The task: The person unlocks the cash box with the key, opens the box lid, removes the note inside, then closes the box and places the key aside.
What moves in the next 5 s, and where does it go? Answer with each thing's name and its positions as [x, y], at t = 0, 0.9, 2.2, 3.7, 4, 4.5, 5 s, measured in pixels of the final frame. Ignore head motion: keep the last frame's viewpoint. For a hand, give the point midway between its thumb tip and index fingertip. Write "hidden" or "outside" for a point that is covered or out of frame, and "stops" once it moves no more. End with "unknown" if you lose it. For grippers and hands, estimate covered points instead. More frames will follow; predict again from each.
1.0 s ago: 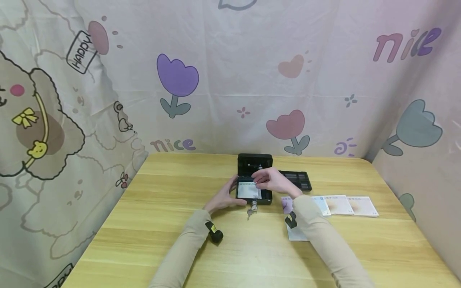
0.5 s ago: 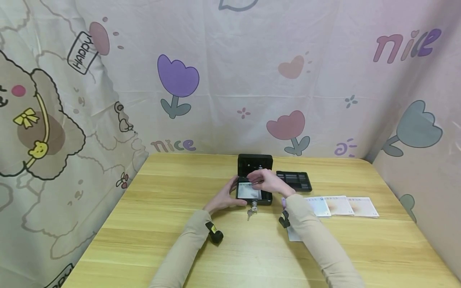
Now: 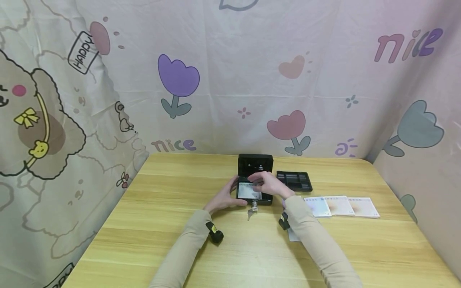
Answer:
pale green banknote stack: [249, 190] [248, 192] [249, 192] [249, 191] [249, 190] [251, 184] [260, 184]
right hand: [246, 185] [244, 189] [243, 188] [243, 186] [244, 185] [247, 176] [257, 176]

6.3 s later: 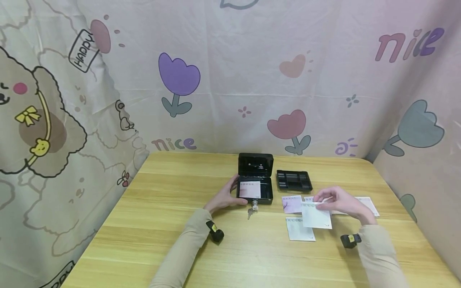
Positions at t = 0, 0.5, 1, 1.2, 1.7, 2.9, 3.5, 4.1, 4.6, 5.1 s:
pale green banknote stack: [316, 215] [328, 226] [328, 228] stops
right hand: [314, 207] [326, 217] [325, 221] [324, 221] [330, 219] [302, 194] [270, 186] [255, 185] [251, 185] [249, 187]

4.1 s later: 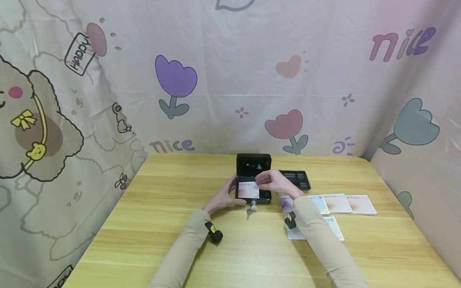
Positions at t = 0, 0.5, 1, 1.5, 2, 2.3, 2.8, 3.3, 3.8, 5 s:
pink banknote stack: [249, 190] [249, 190] [249, 190] [249, 190] [247, 191] [247, 191] [248, 191] [247, 190] [248, 189] [275, 196]
right hand: [253, 185] [250, 185] [248, 187] [246, 187] [245, 188] [243, 188] [243, 187] [242, 185] [244, 182] [271, 183]

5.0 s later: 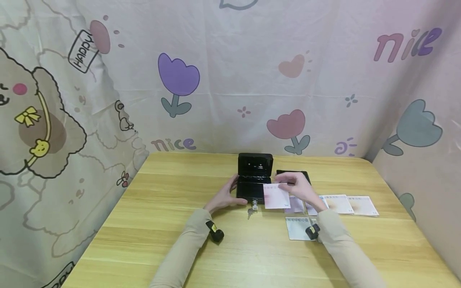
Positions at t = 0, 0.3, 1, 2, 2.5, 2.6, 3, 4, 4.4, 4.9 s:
pink banknote stack: [277, 196] [294, 203] [333, 216] [353, 226] [353, 226] [359, 229] stops
right hand: [273, 183] [291, 190] [332, 203] [352, 215] [352, 214] [351, 211] [341, 201] [310, 181] [301, 179] [294, 178]

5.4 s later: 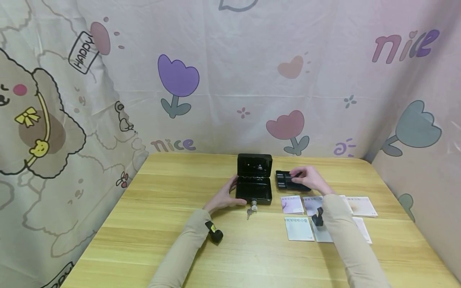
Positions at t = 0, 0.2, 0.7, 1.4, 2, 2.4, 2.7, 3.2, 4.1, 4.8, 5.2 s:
black coin tray: [292, 181] [292, 181] [291, 181] [291, 181] [291, 180] [290, 178] [288, 180] [283, 182] [259, 187] [254, 188] [253, 189]
right hand: [288, 178] [287, 179] [286, 182] [286, 183] [286, 182] [284, 181] [281, 183] [275, 186] [252, 188] [246, 188] [246, 190]

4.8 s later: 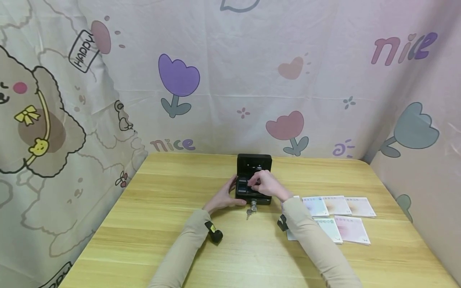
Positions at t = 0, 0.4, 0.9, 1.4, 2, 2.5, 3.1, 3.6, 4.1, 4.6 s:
right hand: [246, 188] [246, 189] [245, 190] [246, 188] [254, 173] [269, 163] [270, 161] [271, 164] [267, 173] [266, 183]

